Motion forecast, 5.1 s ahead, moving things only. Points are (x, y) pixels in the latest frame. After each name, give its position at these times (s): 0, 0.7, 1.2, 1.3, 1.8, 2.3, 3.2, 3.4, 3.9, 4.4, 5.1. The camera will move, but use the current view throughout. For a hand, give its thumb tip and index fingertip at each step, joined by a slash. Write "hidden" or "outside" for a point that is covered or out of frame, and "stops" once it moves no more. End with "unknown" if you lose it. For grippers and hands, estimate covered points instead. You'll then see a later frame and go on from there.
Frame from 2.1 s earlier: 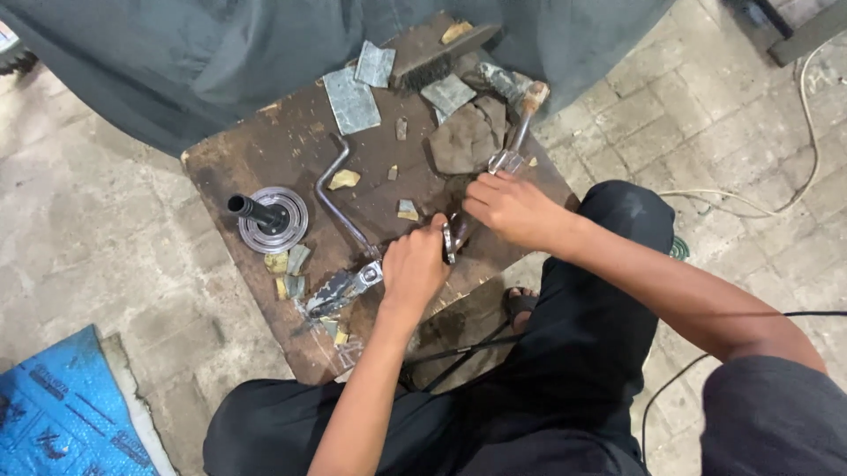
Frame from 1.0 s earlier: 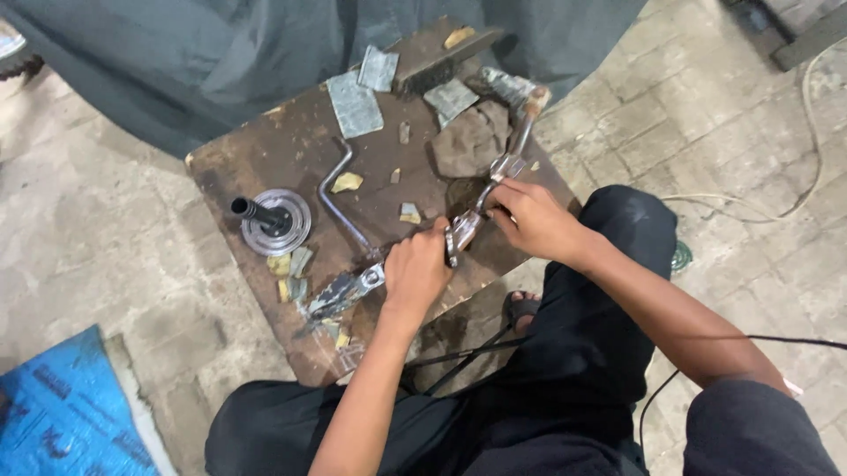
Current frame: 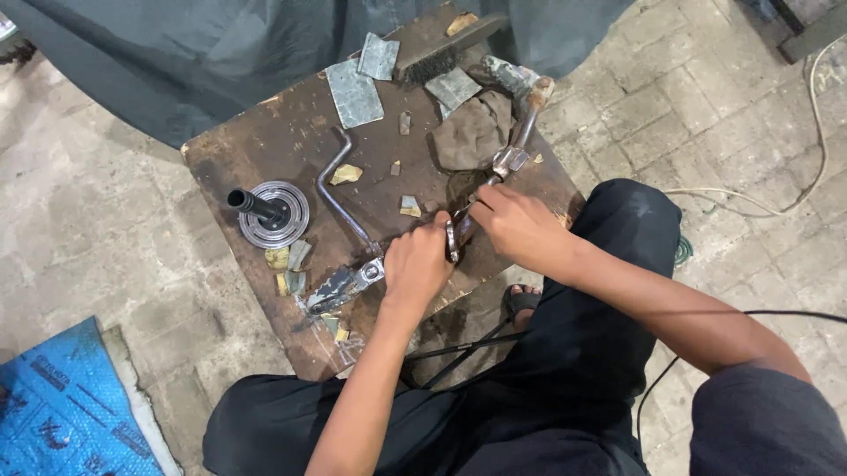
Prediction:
small dark sandpaper scrap: (468, 206) (479, 209) (487, 210) (489, 208) (487, 213) (488, 213) (481, 225) (465, 245) (484, 221) (469, 239) (486, 218)
right hand: (478, 209)/(485, 218) (486, 209)/(492, 207) (492, 222)/(489, 216) (496, 219)/(490, 214) (495, 224)/(491, 213) (494, 221)/(492, 212) (485, 227)/(483, 229) (469, 247)/(465, 250) (486, 225)/(486, 227) (471, 240)/(472, 242) (487, 222)/(485, 225)

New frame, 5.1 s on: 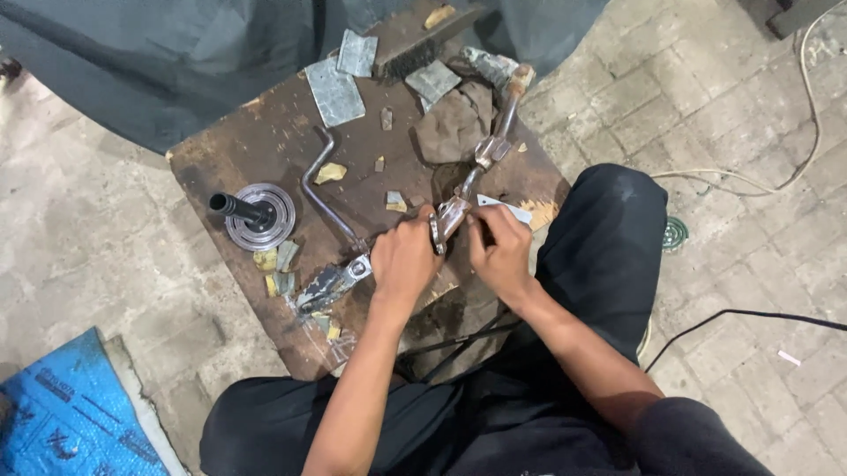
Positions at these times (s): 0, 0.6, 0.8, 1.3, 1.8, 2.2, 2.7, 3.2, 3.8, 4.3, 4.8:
small dark sandpaper scrap: (470, 213) (471, 212) (460, 227) (476, 213) (475, 211) (469, 217) (465, 222) (472, 216) (473, 213) (471, 217) (476, 211)

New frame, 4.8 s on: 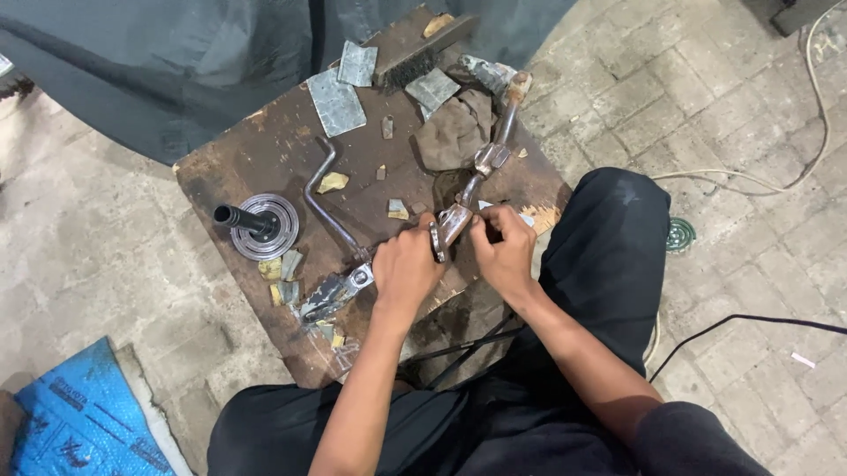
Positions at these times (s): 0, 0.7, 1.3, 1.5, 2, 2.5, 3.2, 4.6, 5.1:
right hand: (478, 217)/(479, 220) (476, 223)/(475, 217) (473, 216)/(468, 213) (473, 220)/(470, 214) (470, 212)/(467, 209) (472, 218)/(468, 211) (468, 214)/(476, 203) (470, 223)/(477, 210) (471, 226)/(470, 215)

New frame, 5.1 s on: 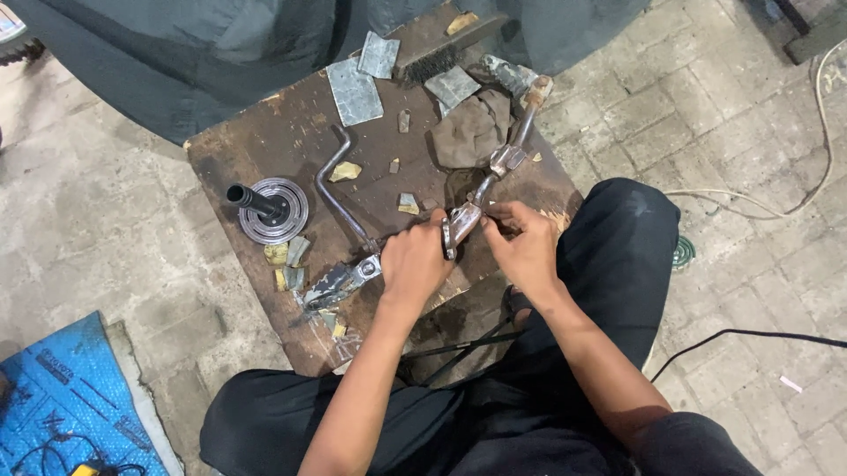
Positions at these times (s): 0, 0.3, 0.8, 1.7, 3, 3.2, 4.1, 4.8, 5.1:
small dark sandpaper scrap: (486, 216) (466, 239) (482, 222) (472, 238) (478, 223) (468, 241) (470, 240) (482, 221) (478, 236)
right hand: (487, 223)/(486, 212) (469, 240)/(463, 235) (484, 224)/(479, 218) (471, 239)/(469, 241) (477, 228)/(476, 227) (468, 243)/(467, 245) (469, 236)/(470, 239) (483, 223)/(486, 229) (474, 233)/(475, 237)

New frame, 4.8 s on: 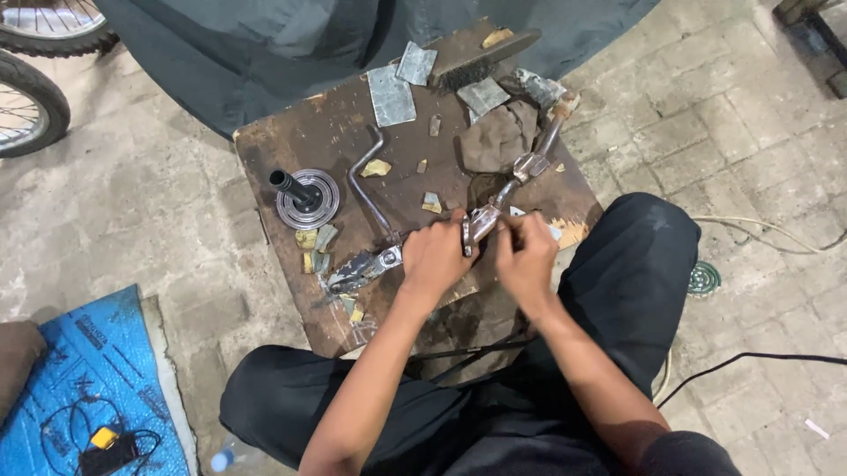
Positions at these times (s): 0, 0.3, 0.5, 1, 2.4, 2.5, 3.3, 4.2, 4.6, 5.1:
small dark sandpaper scrap: (500, 221) (495, 235) (493, 234) (482, 240) (500, 217) (492, 232) (493, 228) (494, 229) (478, 241) (488, 233)
right hand: (501, 223)/(503, 228) (491, 231)/(492, 235) (490, 231)/(492, 235) (482, 244)/(481, 248) (498, 224)/(499, 225) (488, 234)/(490, 237) (490, 233)/(488, 238) (491, 232)/(490, 236) (475, 246)/(478, 246) (485, 237)/(487, 242)

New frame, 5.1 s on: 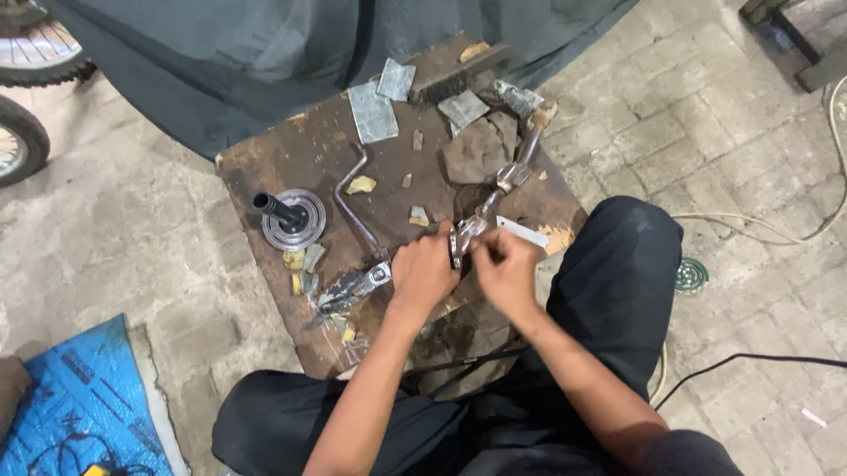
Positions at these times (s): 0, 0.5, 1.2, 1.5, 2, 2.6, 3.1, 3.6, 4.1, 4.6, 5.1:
small dark sandpaper scrap: (476, 242) (485, 228) (470, 248) (472, 246) (483, 236) (471, 248) (484, 233) (482, 227) (486, 227) stops
left hand: (445, 264)/(441, 230) (449, 262)/(442, 231) (447, 258)/(441, 227) (446, 263)/(440, 227) (445, 263)/(441, 232) (450, 263)/(443, 233) (461, 260)/(442, 237) (459, 252)/(442, 230) stops
right hand: (474, 246)/(476, 251) (483, 236)/(483, 235) (469, 255)/(469, 256) (471, 251)/(472, 255) (481, 241)/(482, 247) (470, 255)/(471, 256) (483, 238)/(481, 240) (480, 237)/(481, 237) (483, 233)/(484, 235) (484, 227)/(489, 226) (485, 228)/(483, 227)

